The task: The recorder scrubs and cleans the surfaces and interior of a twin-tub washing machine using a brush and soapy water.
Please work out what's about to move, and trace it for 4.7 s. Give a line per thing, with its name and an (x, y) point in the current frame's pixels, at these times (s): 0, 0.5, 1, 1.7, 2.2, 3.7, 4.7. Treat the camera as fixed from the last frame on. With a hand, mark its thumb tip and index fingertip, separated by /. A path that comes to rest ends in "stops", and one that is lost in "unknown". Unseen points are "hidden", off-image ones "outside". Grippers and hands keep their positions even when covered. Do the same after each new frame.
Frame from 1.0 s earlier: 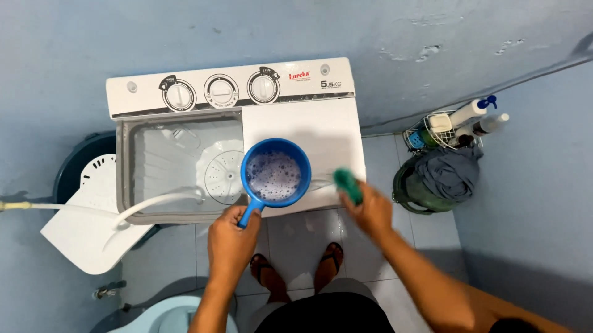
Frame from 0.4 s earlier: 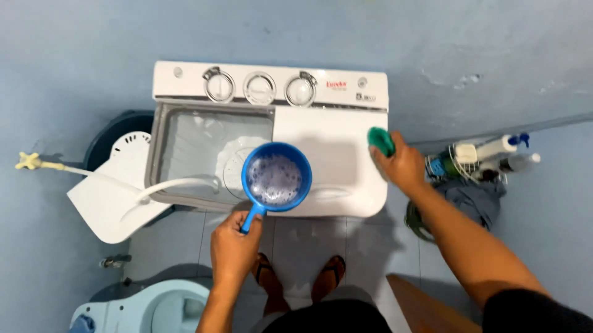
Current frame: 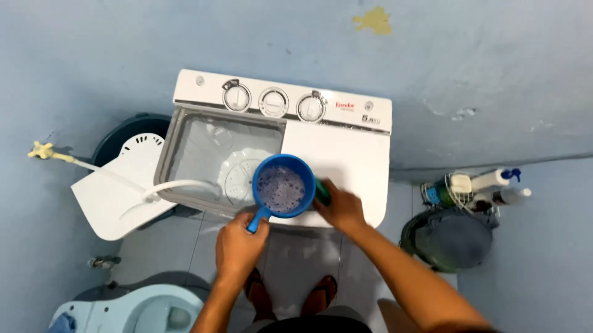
blue plastic water dipper: (283, 187) (311, 196) (317, 196) (246, 189) (263, 193) (373, 195) (371, 144)
green scrub brush: (322, 191) (322, 201) (320, 187) (348, 204) (353, 208) (361, 189) (400, 149)
left hand: (264, 221)/(258, 223) (296, 227)/(290, 232) (298, 222)/(291, 225) (230, 225)/(226, 226) (245, 227)/(240, 230) (358, 220)/(350, 220) (359, 170)/(347, 179)
right hand: (312, 201)/(322, 180) (321, 214)/(324, 198) (316, 204)/(315, 184) (347, 220)/(337, 201) (352, 221)/(347, 199) (361, 194)/(362, 178) (393, 155)/(404, 142)

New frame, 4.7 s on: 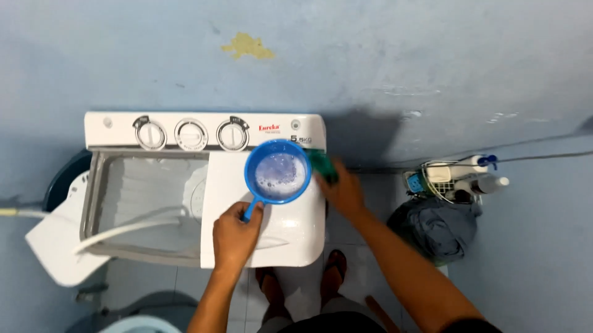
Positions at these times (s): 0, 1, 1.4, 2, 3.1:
blue plastic water dipper: (277, 172) (276, 168) (274, 163) stops
green scrub brush: (322, 166) (332, 140) (331, 205) (339, 207) (335, 196)
left hand: (261, 205)/(254, 214) (262, 201)/(254, 213) (263, 194)/(256, 202) (264, 193)/(256, 201) (263, 187)/(254, 198)
right hand: (314, 174)/(327, 157) (324, 144)/(331, 137) (322, 210)/(330, 199) (332, 204)/(333, 201) (329, 194)/(332, 194)

